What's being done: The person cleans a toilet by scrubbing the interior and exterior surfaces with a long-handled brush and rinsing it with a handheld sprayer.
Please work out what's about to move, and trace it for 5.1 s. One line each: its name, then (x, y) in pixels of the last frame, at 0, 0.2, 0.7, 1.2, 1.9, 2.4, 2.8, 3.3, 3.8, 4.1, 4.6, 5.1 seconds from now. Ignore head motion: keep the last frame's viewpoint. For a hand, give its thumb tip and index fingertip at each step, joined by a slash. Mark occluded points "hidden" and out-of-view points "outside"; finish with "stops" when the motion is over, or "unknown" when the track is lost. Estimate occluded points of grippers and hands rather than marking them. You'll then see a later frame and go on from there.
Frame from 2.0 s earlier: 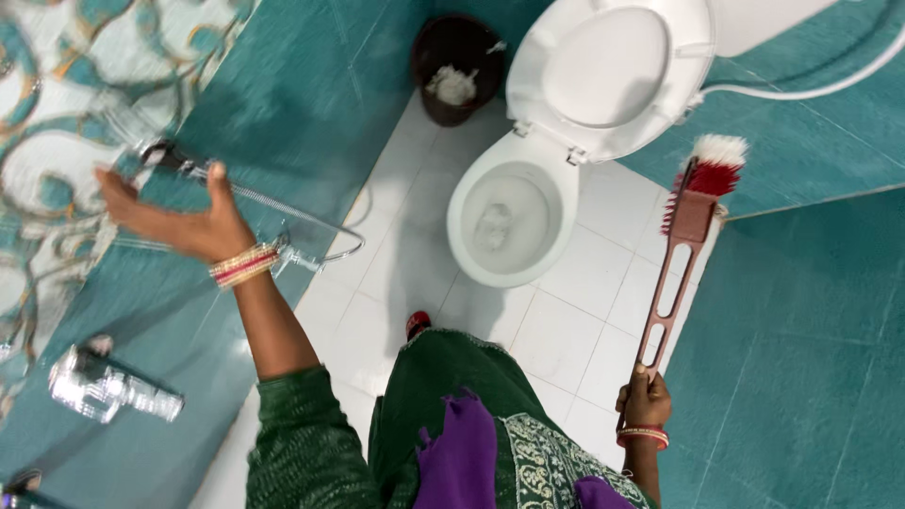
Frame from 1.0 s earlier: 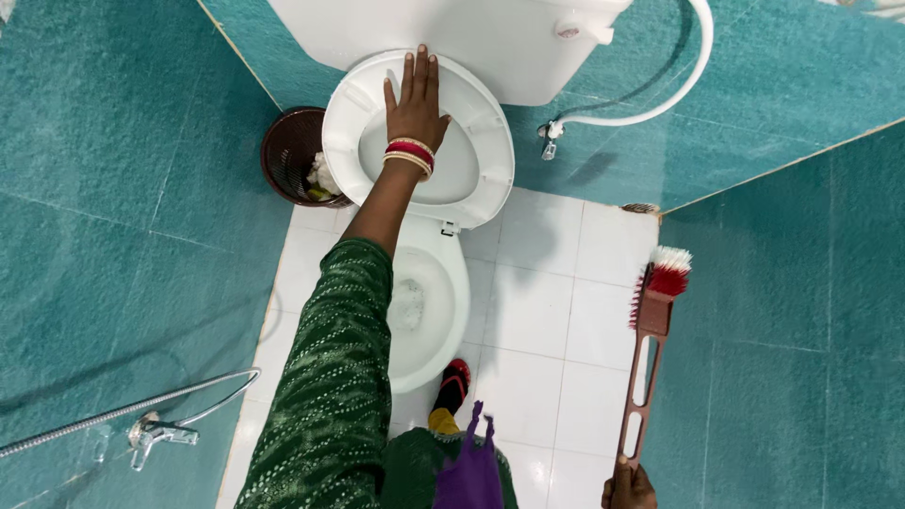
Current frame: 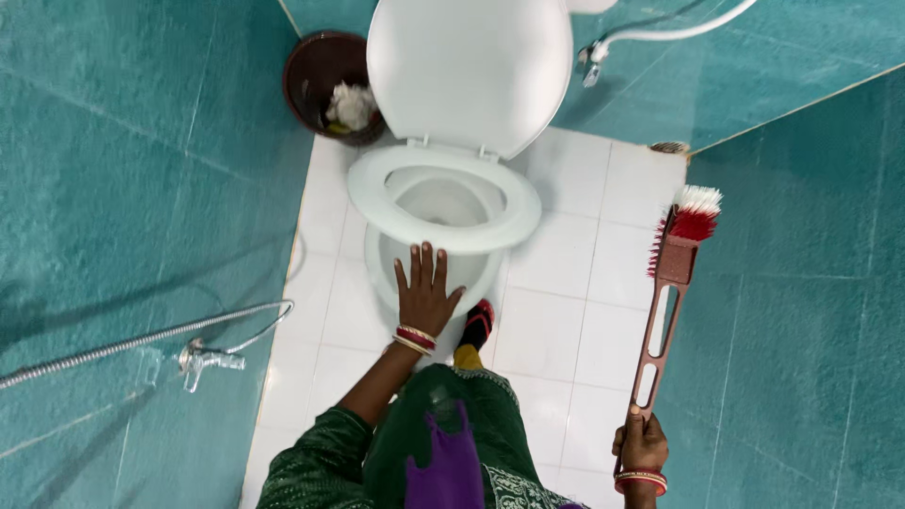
long-handled red toilet brush: (667, 301) (645, 325) (617, 350) (567, 320) (428, 240) (462, 248) (459, 247) (404, 233) (410, 267) (407, 237) (407, 248) (404, 286)
white toilet seat ring: (444, 198) (436, 228) (425, 257) (417, 252) (404, 253) stops
left hand: (463, 289)/(440, 249) (461, 330)/(436, 300) (447, 377)/(428, 355) (443, 367)/(422, 327) (435, 339)/(437, 323) (450, 348)/(455, 346) (446, 352)/(449, 345) (441, 343)/(447, 339) (465, 367)/(475, 366) (459, 339)/(470, 339) (456, 351)/(467, 349) (458, 394)/(464, 393)
right hand: (635, 404)/(624, 418) (623, 432)/(614, 444) (603, 459)/(597, 469) (570, 426)/(568, 434) (436, 314)/(443, 311) (451, 303)/(441, 306) (447, 303)/(440, 311) (432, 295)/(432, 305) (440, 331)/(445, 338) (436, 305)/(439, 320) (440, 314)/(444, 325) (439, 350)/(445, 355)

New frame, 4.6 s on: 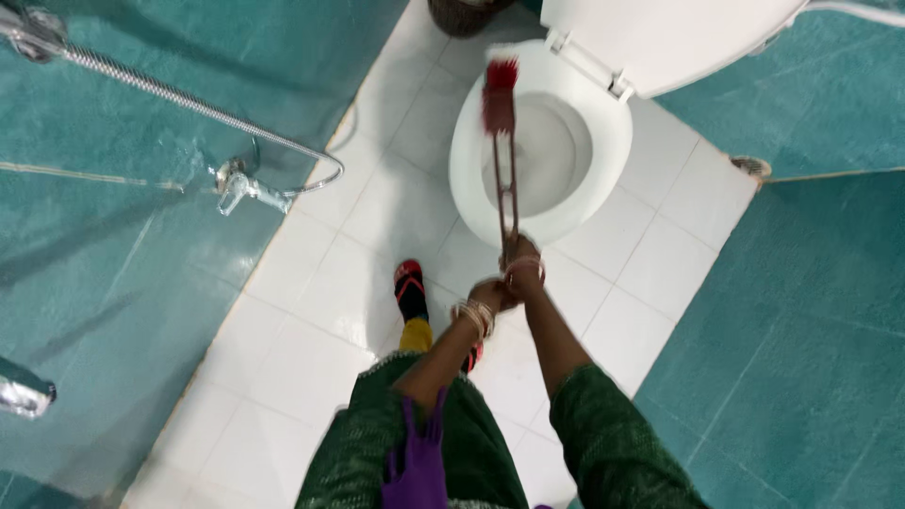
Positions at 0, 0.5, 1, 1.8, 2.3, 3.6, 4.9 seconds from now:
long-handled red toilet brush: (503, 156) (479, 196) (575, 189) (590, 210) (593, 200) (485, 280) (480, 259)
left hand: (514, 282)/(519, 285) (493, 326)/(495, 328) (528, 301)/(531, 304) (544, 329)/(539, 330) (568, 323)/(563, 323) (472, 396)/(485, 394) (488, 371)/(495, 374)
right hand: (508, 239)/(504, 253) (491, 276)/(491, 284) (553, 250)/(538, 261) (560, 277)/(546, 287) (569, 271)/(556, 286) (484, 350)/(483, 352) (477, 323)/(485, 321)

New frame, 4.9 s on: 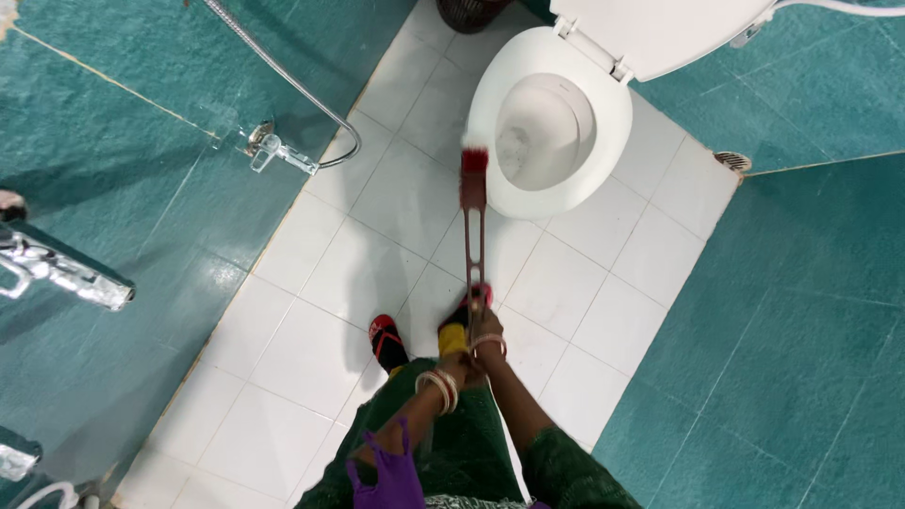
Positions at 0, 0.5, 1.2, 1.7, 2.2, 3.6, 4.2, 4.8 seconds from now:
long-handled red toilet brush: (475, 235) (477, 147) (521, 118) (492, 114) (488, 125) (519, 253) (537, 241) (552, 232)
left hand: (482, 345)/(488, 348) (488, 265)/(496, 268) (496, 241)/(505, 243) (493, 246)/(503, 245) (501, 267)/(497, 267) (478, 356)/(488, 360) (487, 358)/(482, 359) (526, 352)/(512, 347)
right hand: (472, 297)/(478, 297) (485, 229)/(479, 239) (500, 200)/(506, 188) (498, 194)/(492, 201) (500, 205)/(494, 215) (494, 316)/(483, 325) (506, 307)/(494, 315) (534, 289)/(522, 297)

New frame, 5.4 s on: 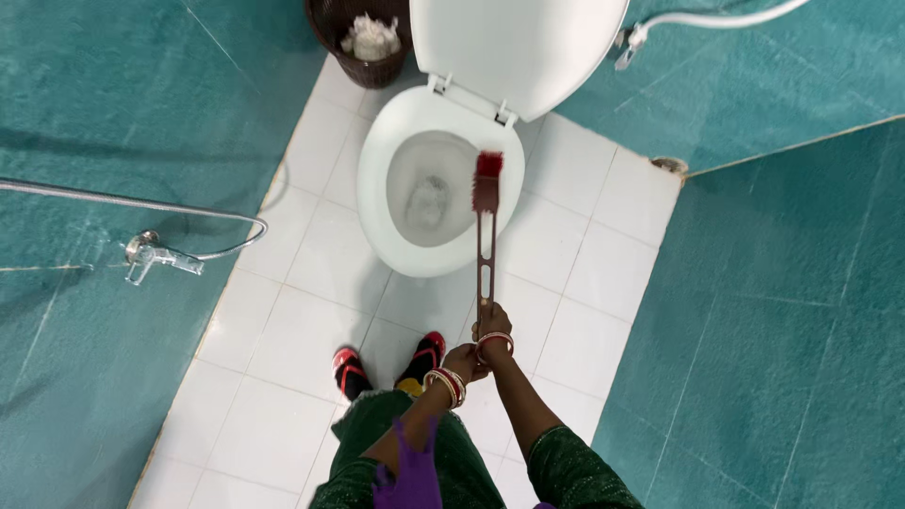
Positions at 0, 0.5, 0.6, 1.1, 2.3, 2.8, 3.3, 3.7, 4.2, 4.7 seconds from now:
long-handled red toilet brush: (486, 235) (534, 68) (501, 38) (494, 44) (479, 57) (537, 99) (545, 137) (454, 82) (471, 99) (521, 141)
left hand: (484, 345)/(490, 347) (464, 216)/(474, 212) (459, 207)/(469, 202) (450, 211)/(460, 206) (462, 217)/(470, 212) (462, 232)/(470, 232) (465, 247)/(474, 252) (452, 231)/(460, 229) (452, 241)/(459, 238) (462, 261)/(468, 262)
right hand: (484, 298)/(479, 311) (484, 152)/(480, 165) (469, 139)/(470, 149) (462, 140)/(464, 149) (466, 150)/(468, 158) (484, 170)/(481, 178) (488, 195)/(485, 204) (447, 173)/(451, 180) (453, 178)/(455, 185) (476, 205)/(473, 213)

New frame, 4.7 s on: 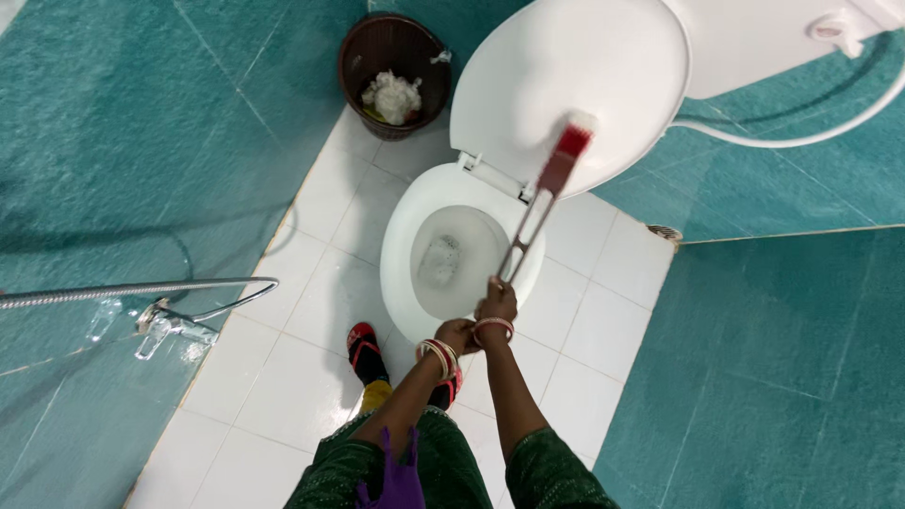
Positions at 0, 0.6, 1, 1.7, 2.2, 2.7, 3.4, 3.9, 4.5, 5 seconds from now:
long-handled red toilet brush: (540, 209) (543, 227) (466, 190) (485, 219) (479, 177) (475, 143) (480, 139) (561, 120) (580, 179) (571, 139)
left hand: (476, 325)/(482, 325) (481, 329)/(486, 332) (465, 323)/(470, 321) (481, 332)/(487, 334) (483, 301)/(489, 299) (479, 271)/(489, 269) (484, 271)/(488, 266) (489, 269)/(498, 265) (499, 292)/(504, 293) (501, 283)/(510, 283)
right hand: (494, 276)/(490, 281) (497, 285)/(495, 288) (459, 272)/(462, 275) (472, 287)/(473, 289) (473, 245)/(476, 257) (474, 218)/(478, 222) (474, 216)/(478, 225) (509, 212)/(506, 214) (523, 243)/(517, 247) (528, 230)/(524, 234)

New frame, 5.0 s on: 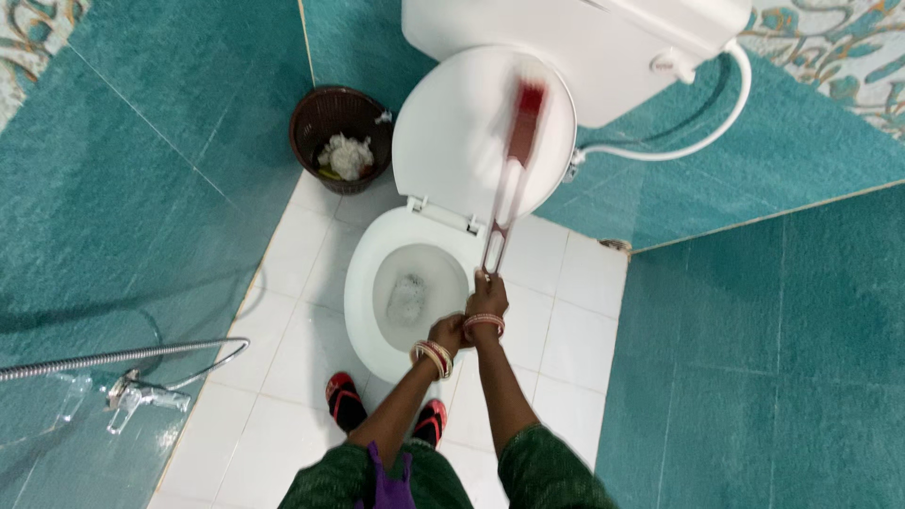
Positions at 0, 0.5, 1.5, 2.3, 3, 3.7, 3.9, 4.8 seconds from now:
long-handled red toilet brush: (509, 184) (457, 170) (506, 231) (479, 216) (442, 226) (431, 231) (421, 233) (462, 266)
left hand: (465, 322)/(475, 320) (449, 314)/(456, 310) (450, 336)/(457, 337) (447, 338)/(454, 337) (430, 346)/(438, 344) (431, 350)/(438, 347) (437, 348)/(442, 344) (447, 369)/(456, 373)
right hand: (481, 269)/(480, 273) (448, 258)/(450, 264) (464, 289)/(461, 291) (453, 288)/(453, 290) (426, 296)/(428, 300) (425, 300)/(429, 303) (427, 302)/(433, 305) (447, 321)/(450, 327)

